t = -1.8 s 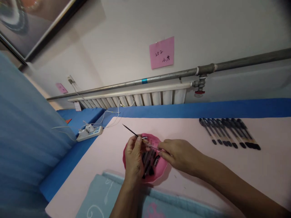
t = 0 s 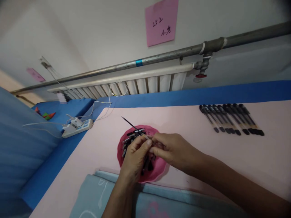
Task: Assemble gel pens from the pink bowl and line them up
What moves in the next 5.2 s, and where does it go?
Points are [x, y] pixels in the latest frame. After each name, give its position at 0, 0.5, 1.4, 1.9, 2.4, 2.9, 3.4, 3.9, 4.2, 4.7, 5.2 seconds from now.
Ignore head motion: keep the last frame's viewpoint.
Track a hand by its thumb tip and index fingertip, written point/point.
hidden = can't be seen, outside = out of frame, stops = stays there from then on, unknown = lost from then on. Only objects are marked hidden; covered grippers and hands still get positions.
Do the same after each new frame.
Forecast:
clear-barrel gel pen: [149, 139] [118, 134] [119, 137] [120, 138] [122, 137] [124, 136] [125, 135] [127, 136] [129, 137] stops
black ink refill: [133, 126] [100, 123] hidden hidden hidden hidden hidden hidden hidden hidden hidden
left hand: [149, 138]/[151, 136] [112, 130]/[117, 125] [116, 130]/[123, 127] [117, 130]/[123, 127] [122, 132]/[125, 130] [125, 132]/[123, 131] [126, 132]/[125, 133] [128, 132]/[126, 134] [130, 133]/[127, 134] [129, 132]/[127, 134] [130, 132]/[130, 134]
right hand: [152, 147]/[155, 149] [152, 156]/[148, 164] [147, 162]/[151, 167] [149, 162]/[150, 167] [146, 174]/[153, 181] [148, 140]/[147, 143] [147, 136]/[147, 138] [147, 136]/[146, 137] [148, 139]/[145, 141] [147, 140]/[145, 140] [146, 141]/[149, 145]

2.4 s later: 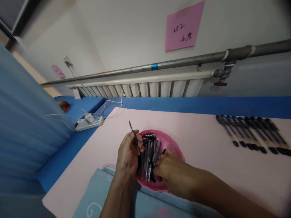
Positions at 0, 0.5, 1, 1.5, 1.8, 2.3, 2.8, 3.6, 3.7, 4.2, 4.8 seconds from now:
clear-barrel gel pen: [135, 137] [137, 136] [138, 136] [139, 137] [141, 138] [141, 138] [142, 138] [138, 137] [138, 138] [140, 138] [149, 140]
left hand: [135, 133]/[138, 131] [138, 133]/[136, 132] [140, 133]/[138, 134] [141, 134]/[139, 135] [143, 134]/[140, 135] [142, 134]/[140, 135] [143, 134]/[142, 136] [141, 134]/[140, 137] [142, 134]/[141, 137] [142, 134]/[142, 138] [150, 136]/[155, 138]
right hand: [155, 179]/[162, 186] [161, 144]/[160, 147] [159, 140]/[160, 141] [160, 140]/[159, 141] [162, 143]/[158, 144] [160, 144]/[158, 144] [159, 145]/[161, 149] [169, 158]/[171, 165] unknown

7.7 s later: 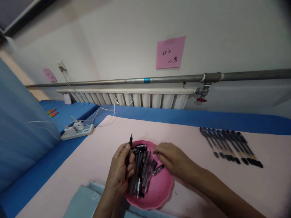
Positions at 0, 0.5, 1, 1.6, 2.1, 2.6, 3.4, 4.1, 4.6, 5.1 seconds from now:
clear-barrel gel pen: [129, 154] [115, 153] [115, 152] [120, 146] [119, 142] [118, 143] [121, 145] [130, 147] [134, 148] [134, 151]
left hand: [130, 144]/[129, 151] [116, 140]/[118, 140] [115, 140]/[117, 140] [121, 134]/[124, 134] [120, 133]/[123, 133] [118, 134]/[122, 133] [121, 134]/[125, 135] [132, 138]/[135, 139] [136, 141]/[138, 143] [136, 141]/[136, 146]
right hand: [158, 155]/[153, 158] [146, 175]/[138, 170] [140, 182]/[134, 171] [137, 160]/[134, 163] [142, 155]/[141, 162] [138, 154]/[136, 159] [135, 154]/[135, 157] [142, 129]/[141, 127] [140, 130]/[139, 129] [140, 132]/[139, 127]

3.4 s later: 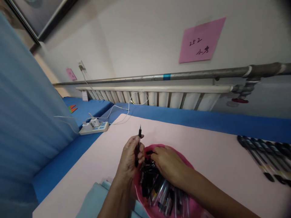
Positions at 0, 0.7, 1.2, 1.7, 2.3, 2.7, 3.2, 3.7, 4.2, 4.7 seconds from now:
clear-barrel gel pen: [138, 148] [148, 151] [153, 154] [154, 157] [154, 156] [153, 156] [153, 156] [152, 155] [152, 155] [147, 152]
left hand: [139, 136]/[142, 137] [151, 142]/[154, 143] [156, 145]/[158, 148] [157, 146]/[155, 151] [158, 145]/[159, 151] [157, 145]/[157, 152] [157, 145]/[157, 151] [156, 144]/[157, 150] [155, 146]/[156, 150] [150, 143]/[152, 149]
right hand: [153, 159]/[152, 162] [164, 133]/[163, 131] [163, 134]/[161, 133] [162, 136]/[160, 130] [160, 136]/[159, 137] [159, 135]/[158, 138] [160, 135]/[157, 136] [160, 136]/[157, 137] [161, 137]/[157, 140] [171, 160]/[166, 161]

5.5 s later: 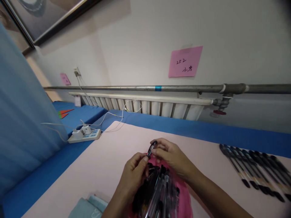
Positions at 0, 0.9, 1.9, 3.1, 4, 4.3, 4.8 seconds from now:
clear-barrel gel pen: [145, 161] [191, 162] [223, 163] stops
black ink refill: hidden hidden hidden hidden [143, 162] [139, 169] [135, 157]
left hand: [148, 155]/[150, 162] [148, 155]/[146, 150] [150, 161]/[148, 155] [148, 177]/[148, 179] [144, 171]/[141, 176] [143, 160]/[139, 167] [141, 160]/[138, 156]
right hand: [152, 149]/[150, 143] [197, 161]/[195, 162] [236, 172]/[228, 171] [172, 156]/[172, 163] [170, 181]/[165, 184] [168, 189]/[164, 189] [169, 186]/[159, 179]

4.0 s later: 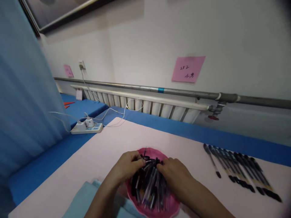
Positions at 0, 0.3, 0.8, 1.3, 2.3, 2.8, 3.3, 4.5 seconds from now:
black ink refill: [145, 154] [142, 159] [139, 148] [134, 141] [155, 155] hidden hidden hidden
clear-barrel gel pen: hidden hidden hidden [151, 164] [157, 171] [150, 157] [127, 142] [126, 142]
left hand: [145, 161]/[142, 166] [145, 152]/[142, 157] [145, 151]/[141, 148] [140, 144]/[135, 140] [154, 159]/[155, 155] [154, 159]/[153, 155] [131, 142]/[129, 140] [129, 142]/[128, 140]
right hand: [166, 172]/[161, 174] [164, 177]/[161, 178] [165, 175]/[157, 170] [159, 174]/[149, 171] [158, 167]/[152, 161] [165, 160]/[161, 160] [155, 179]/[144, 174] [146, 176]/[143, 179]

